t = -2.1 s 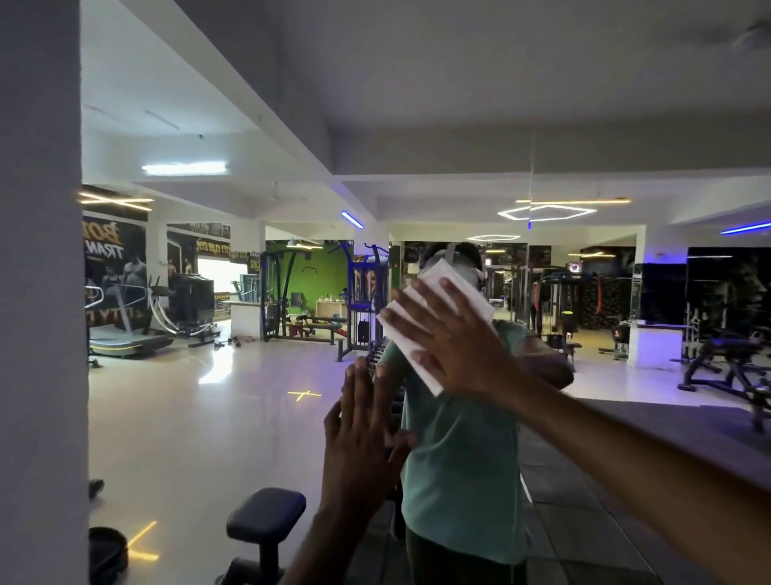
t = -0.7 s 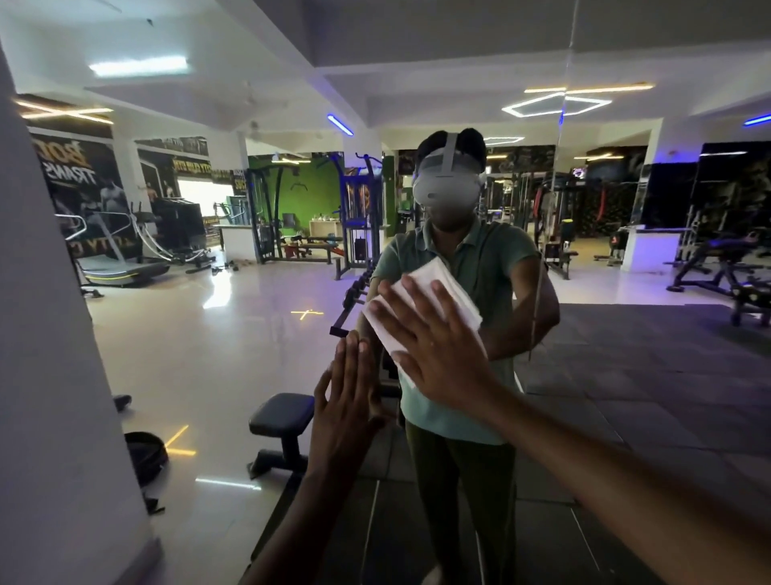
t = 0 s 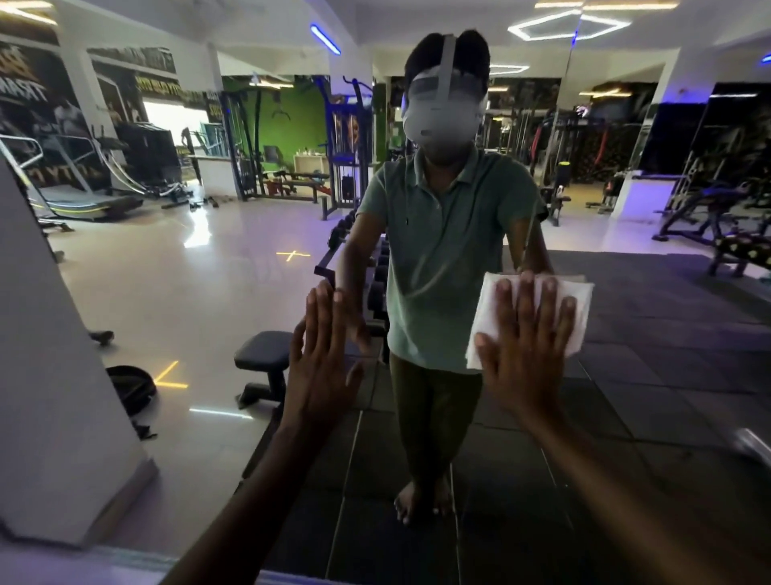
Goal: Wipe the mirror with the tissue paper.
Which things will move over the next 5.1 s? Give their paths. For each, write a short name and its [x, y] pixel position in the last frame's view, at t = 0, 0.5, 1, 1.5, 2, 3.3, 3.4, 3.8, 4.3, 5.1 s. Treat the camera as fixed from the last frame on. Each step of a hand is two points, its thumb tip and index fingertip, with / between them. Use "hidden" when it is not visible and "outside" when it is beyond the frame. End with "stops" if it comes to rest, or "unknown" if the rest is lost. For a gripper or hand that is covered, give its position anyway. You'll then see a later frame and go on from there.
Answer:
folded white tissue paper: [528, 320] [498, 357] [528, 383] [602, 402] [582, 416] [656, 458] [583, 462] [690, 459] [592, 410] [523, 446]
left hand: [364, 354]/[333, 295] [372, 389]/[345, 336] [387, 385]/[352, 341] [433, 399]/[407, 361] [436, 417]/[414, 385] [465, 441]/[459, 415] [464, 440]/[458, 414] [462, 442]/[458, 408] [436, 435]/[429, 401] [434, 442]/[431, 418]
right hand: [482, 323]/[513, 277] [458, 359]/[495, 319] [494, 377]/[541, 346] [574, 395]/[633, 373] [551, 406]/[591, 377] [642, 446]/[696, 429] [549, 452]/[590, 429] [669, 449]/[722, 424] [562, 408]/[589, 364] [488, 437]/[517, 408]

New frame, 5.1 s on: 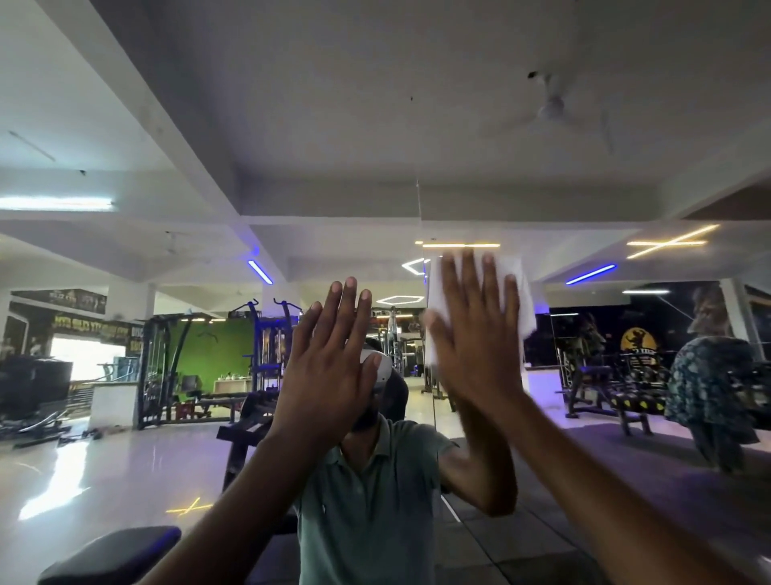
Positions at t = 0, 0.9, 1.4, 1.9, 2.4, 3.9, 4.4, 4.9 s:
folded white tissue paper: [478, 309] [483, 291] [436, 235] [394, 213] [399, 197] [406, 275] [501, 349] [594, 357]
left hand: [369, 349]/[359, 293] [367, 353]/[357, 300] [358, 331]/[346, 276] [255, 298]/[237, 256] [216, 311]/[184, 259] [203, 333]/[181, 266] [218, 338]/[187, 275] [410, 367]/[391, 310]
right hand: [434, 304]/[454, 255] [440, 285]/[462, 241] [392, 238]/[404, 190] [342, 212]/[363, 171] [353, 193]/[371, 151] [367, 277]/[375, 224] [461, 352]/[469, 296] [560, 347]/[571, 303]

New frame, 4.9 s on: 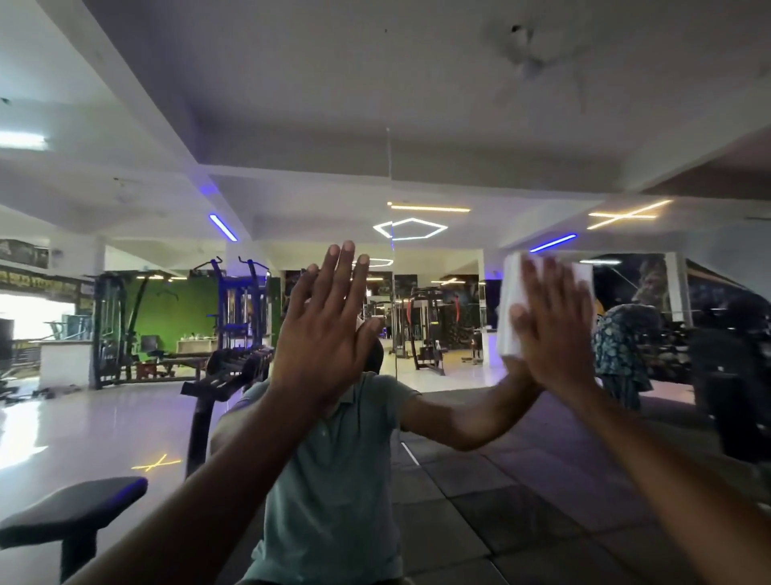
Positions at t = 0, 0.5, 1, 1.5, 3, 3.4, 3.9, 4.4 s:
folded white tissue paper: [546, 306] [550, 333] [478, 399] [456, 429] [557, 200] [561, 199] [517, 222] [470, 295]
left hand: [374, 311]/[357, 256] [369, 314]/[357, 255] [388, 324]/[364, 265] [390, 341]/[370, 284] [381, 254]/[366, 202] stops
right hand: [517, 297]/[531, 256] [517, 332]/[530, 287] [451, 422]/[439, 364] [417, 456]/[416, 391] [532, 179]/[560, 157] [537, 193]/[547, 154] [487, 223]/[489, 177] [442, 305]/[436, 253]

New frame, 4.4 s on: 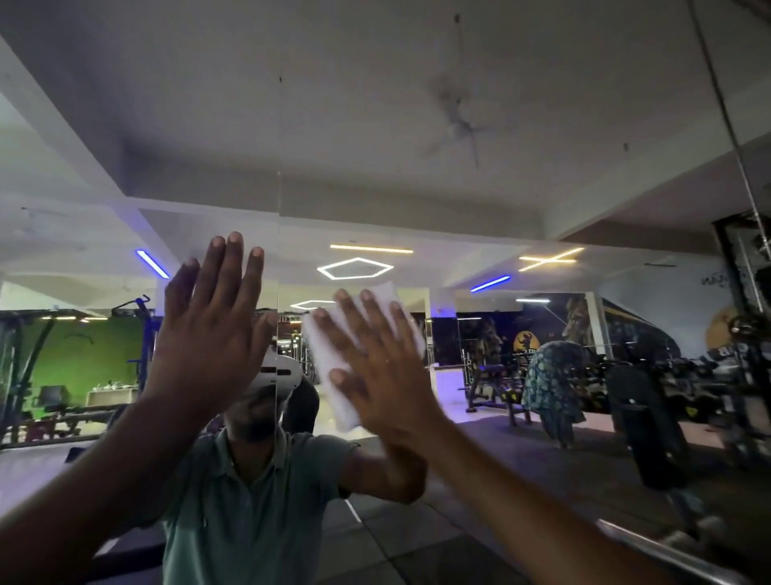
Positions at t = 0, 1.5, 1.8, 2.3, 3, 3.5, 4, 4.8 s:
folded white tissue paper: [363, 351] [322, 508] [392, 535] [374, 574] outside outside outside outside
left hand: [266, 307]/[246, 250] [231, 411]/[232, 344] [252, 498]/[240, 428] [264, 548]/[258, 474] outside/[254, 576] outside/[250, 578] outside outside
right hand: [332, 363]/[326, 305] [267, 522]/[291, 446] [352, 542]/[361, 469] outside/[341, 513] outside/[507, 545] outside outside outside/[454, 563]

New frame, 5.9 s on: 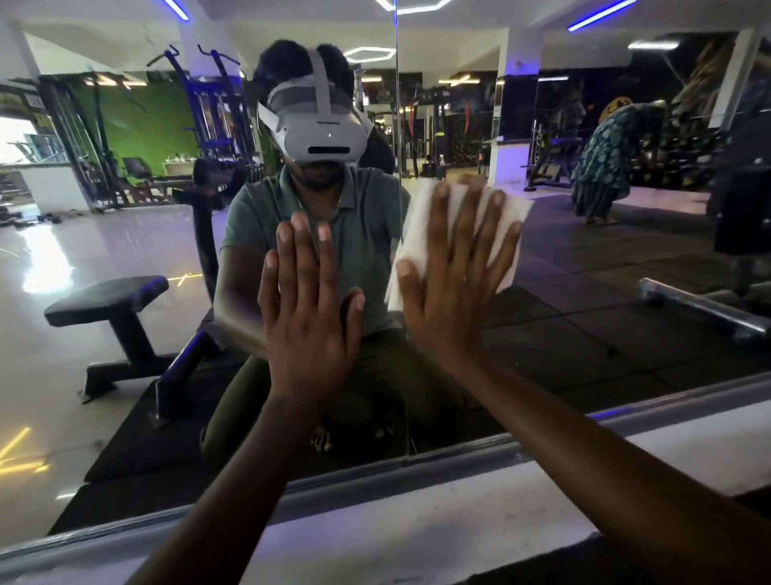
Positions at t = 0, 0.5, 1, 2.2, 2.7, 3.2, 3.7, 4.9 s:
folded white tissue paper: [457, 246] [560, 380] [591, 379] [399, 345] [425, 223] [410, 18] outside outside
left hand: [349, 282]/[311, 224] [387, 400]/[361, 352] [386, 398]/[358, 351] [277, 433]/[251, 376] [143, 299]/[77, 227] [89, 204]/[12, 112] outside outside
right hand: [407, 250]/[448, 189] [544, 377]/[589, 351] [591, 362]/[626, 373] [346, 358]/[384, 304] [373, 228]/[432, 166] [338, 7]/outside outside outside

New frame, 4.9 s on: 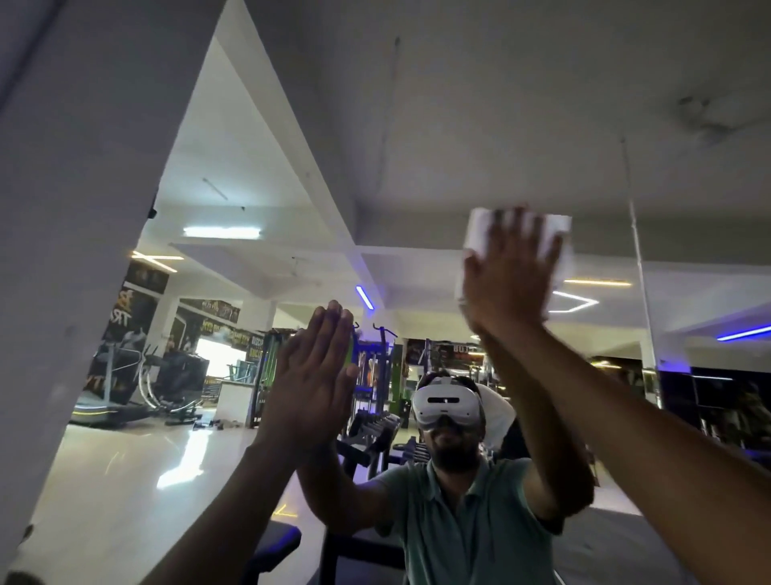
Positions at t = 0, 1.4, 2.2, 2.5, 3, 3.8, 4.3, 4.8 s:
folded white tissue paper: [516, 258] [514, 507] outside outside outside outside outside outside
left hand: [347, 362]/[344, 316] [331, 548]/[315, 474] outside outside outside outside outside outside/[62, 550]
right hand: [468, 252]/[498, 213] [468, 511]/[493, 445] outside outside outside outside outside outside

